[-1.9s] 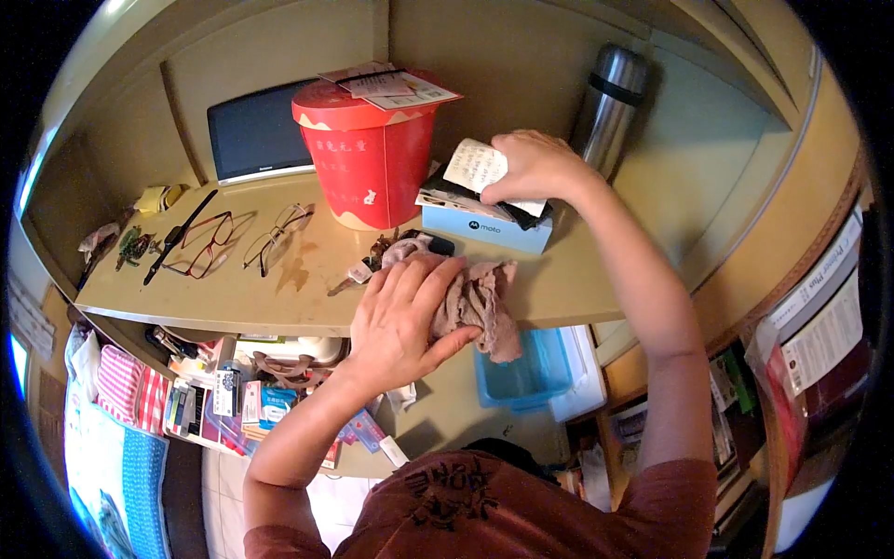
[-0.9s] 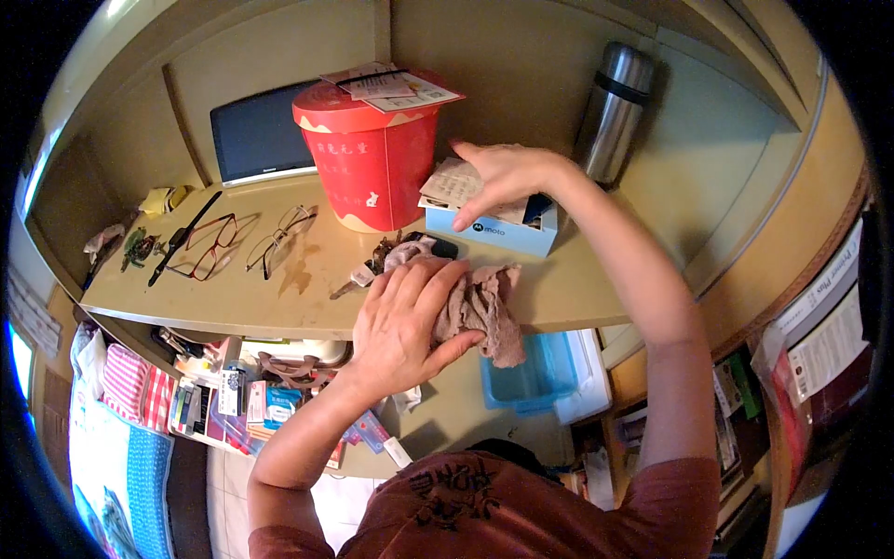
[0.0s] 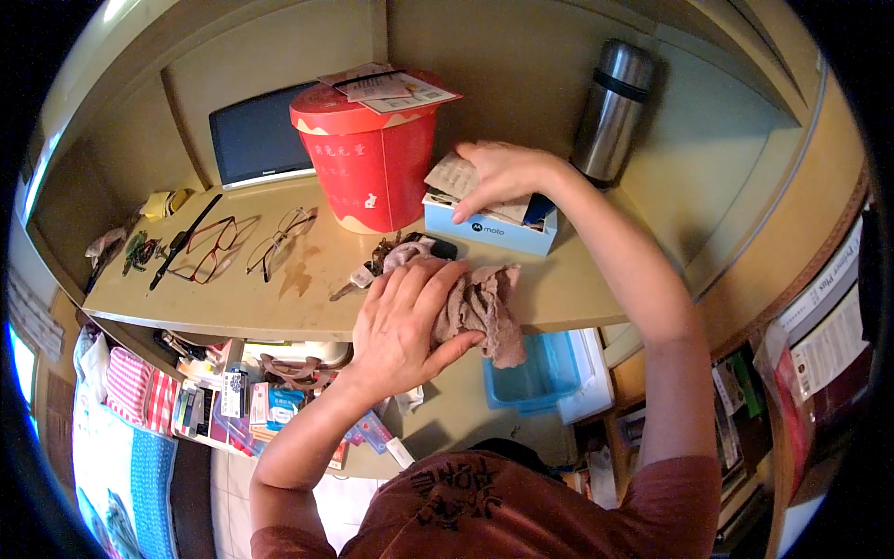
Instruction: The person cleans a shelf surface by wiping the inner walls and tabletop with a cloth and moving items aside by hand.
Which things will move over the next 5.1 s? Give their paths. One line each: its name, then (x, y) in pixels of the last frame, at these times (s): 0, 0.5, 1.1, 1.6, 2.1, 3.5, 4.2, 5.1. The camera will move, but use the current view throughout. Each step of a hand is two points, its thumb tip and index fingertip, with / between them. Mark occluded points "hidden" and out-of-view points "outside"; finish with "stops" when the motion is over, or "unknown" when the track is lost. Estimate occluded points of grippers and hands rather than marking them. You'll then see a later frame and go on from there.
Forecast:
pinkish-brown cleaning cloth: (471, 300) (474, 303) (474, 302) (476, 303) (476, 305) (457, 304) (663, 286) (663, 333)
light blue moto box: (489, 224) (490, 221) (541, 231) (626, 236) (630, 235) (649, 237) (649, 237) (655, 250)
white paper note with writing: (461, 180) (463, 187) (520, 190) (622, 194) (619, 191) (639, 200) stops
left hand: (476, 338)/(462, 264) (476, 339)/(462, 265) (476, 340)/(462, 268) (473, 341)/(461, 269) (472, 343)/(461, 270) (476, 307)/(453, 226) (616, 280)/(614, 245) (637, 255)/(620, 192)
right hand: (462, 222)/(467, 153) (474, 235)/(468, 165) (531, 230)/(534, 168) (612, 226)/(627, 211) (609, 226)/(637, 177) (475, 339)/(456, 287) (661, 314)/(684, 285) (664, 358)/(679, 337)

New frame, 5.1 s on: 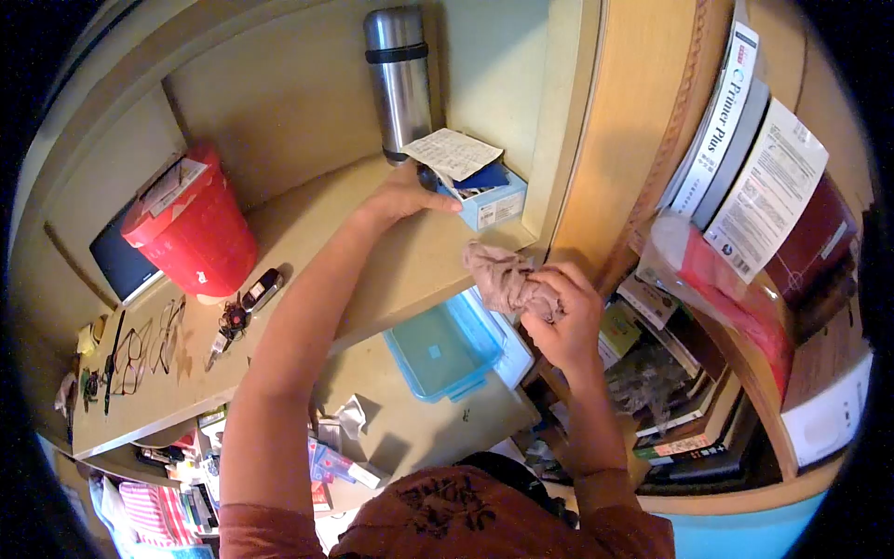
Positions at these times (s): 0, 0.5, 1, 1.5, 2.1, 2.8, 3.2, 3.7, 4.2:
pinkish-brown cleaning cloth: (511, 282) (500, 273) (498, 272) (494, 273) (469, 268) (389, 254) stops
light blue moto box: (482, 197) (484, 198) (485, 198) (494, 201) (460, 187) stops
white paper note with writing: (453, 152) (453, 152) (475, 163) (485, 157) (480, 165) stops
red lidded bucket: (191, 229) (191, 229) (191, 229) (191, 229) (191, 229) (190, 235) (219, 214) (314, 160) (332, 148)
left hand: (460, 211)/(434, 154) (459, 210)/(436, 158) (447, 183)/(408, 153) (475, 201)/(419, 154) (413, 207)/(392, 144) (194, 283)/(152, 243) (216, 249)/(182, 223) (301, 207)/(273, 178) (320, 194)/(302, 155)
right hand: (525, 308)/(535, 279) (512, 297)/(521, 263) (512, 295)/(520, 264) (511, 297)/(515, 264) (490, 291)/(496, 254) (407, 267)/(407, 233) (413, 266)/(416, 233) stops

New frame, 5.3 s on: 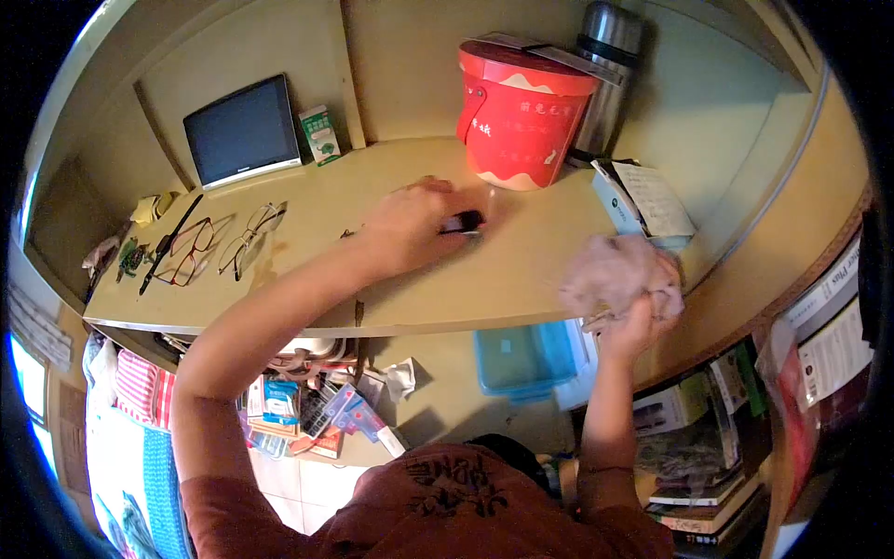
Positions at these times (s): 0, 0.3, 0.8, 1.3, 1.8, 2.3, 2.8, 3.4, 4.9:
pinkish-brown cleaning cloth: (617, 278) (616, 272) (604, 278) (601, 274) (604, 272) (499, 216) (395, 273) (455, 152) (383, 6)
small black device with label: (462, 222) (570, 220) (573, 205) stops
bunch of keys: (345, 258) (345, 258) (345, 258) (410, 242) (568, 226) (558, 224) (546, 222) stops
left hand: (460, 242)/(470, 217) (558, 228)/(579, 217) (370, 224)/(366, 174) (403, 262)/(402, 234) (563, 228)/(550, 209) (325, 268)/(336, 252) (301, 276)/(313, 249) (308, 284)/(316, 267) (320, 290)/(323, 276)
right hand: (628, 288)/(643, 258) (635, 284)/(644, 255) (615, 288)/(635, 259) (619, 290)/(633, 258) (623, 286)/(631, 256) (519, 223)/(541, 180) (359, 305)/(339, 287) (400, 148)/(401, 143) (369, 15)/outside

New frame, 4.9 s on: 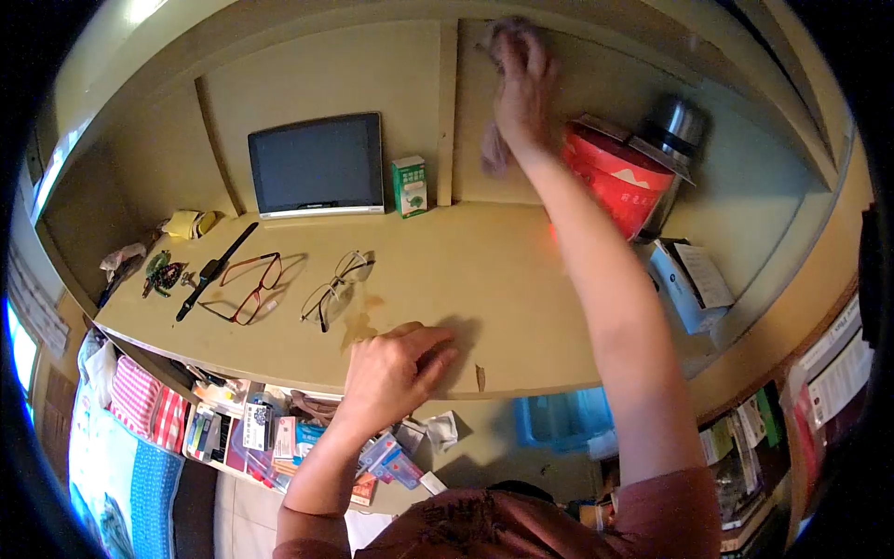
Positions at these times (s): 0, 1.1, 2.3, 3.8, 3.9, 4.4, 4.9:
pinkish-brown cleaning cloth: (503, 70) (476, 56) (460, 202) (511, 308) (511, 308) (511, 308) (504, 306)
left hand: (446, 354)/(444, 339) (454, 359)/(449, 344) (448, 357)/(444, 341) (442, 357)/(442, 341) (448, 354)/(446, 339) (444, 354)/(438, 337) (469, 294)/(458, 264)
right hand: (493, 78)/(492, 49) (466, 93)/(464, 57) (462, 198)/(455, 194) (651, 299)/(637, 281) (657, 300)/(642, 280) (639, 308)/(642, 298) (518, 322)/(515, 292)

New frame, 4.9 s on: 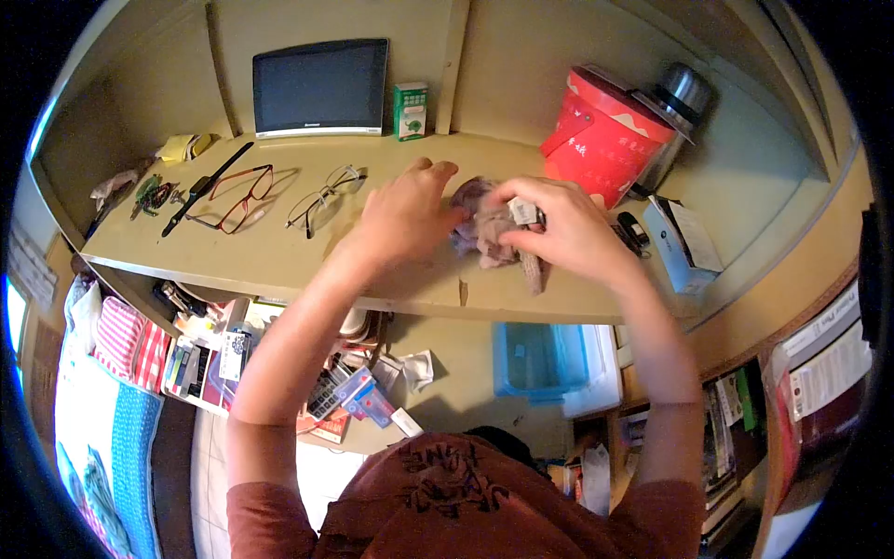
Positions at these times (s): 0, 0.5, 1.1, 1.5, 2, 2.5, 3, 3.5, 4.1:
pinkish-brown cleaning cloth: (493, 228) (490, 199) (474, 191) (497, 206) (543, 188) (505, 179) stops
left hand: (460, 208)/(451, 180) (464, 135)/(460, 138) (427, 123)/(432, 127) (466, 171)/(473, 145) (515, 218)/(499, 206) (474, 225)/(472, 195) (477, 227)/(471, 201) stops
right hand: (507, 237)/(506, 206) (540, 155)/(541, 140) (507, 130)/(496, 120) (495, 147)/(482, 148) (524, 101)/(526, 95) (471, 127)/(469, 122) stops

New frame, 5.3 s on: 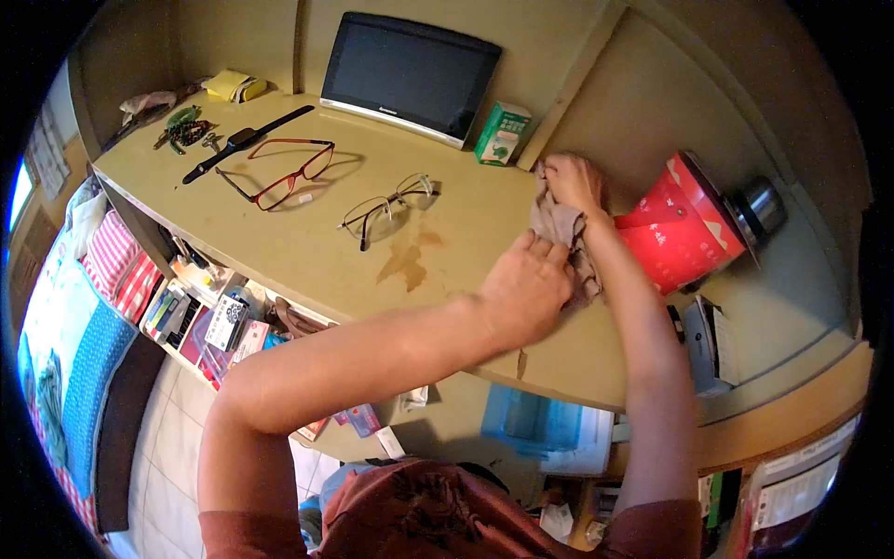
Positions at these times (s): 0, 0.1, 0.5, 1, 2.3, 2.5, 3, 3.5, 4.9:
left hand: (552, 295)/(551, 277) (558, 293)/(557, 275) (554, 295)/(552, 280) (555, 295)/(551, 278) (557, 299)/(567, 289) (555, 298)/(565, 288) (556, 300)/(562, 292) (560, 300)/(565, 293) (563, 316)/(572, 302)
right hand: (547, 169)/(549, 170) (541, 164)/(543, 166) (541, 165)/(539, 164) (543, 173)/(539, 175) (545, 163)/(537, 157) (546, 165)/(539, 160) (538, 169)/(532, 168) (551, 191)/(546, 184) (531, 167)/(530, 169)

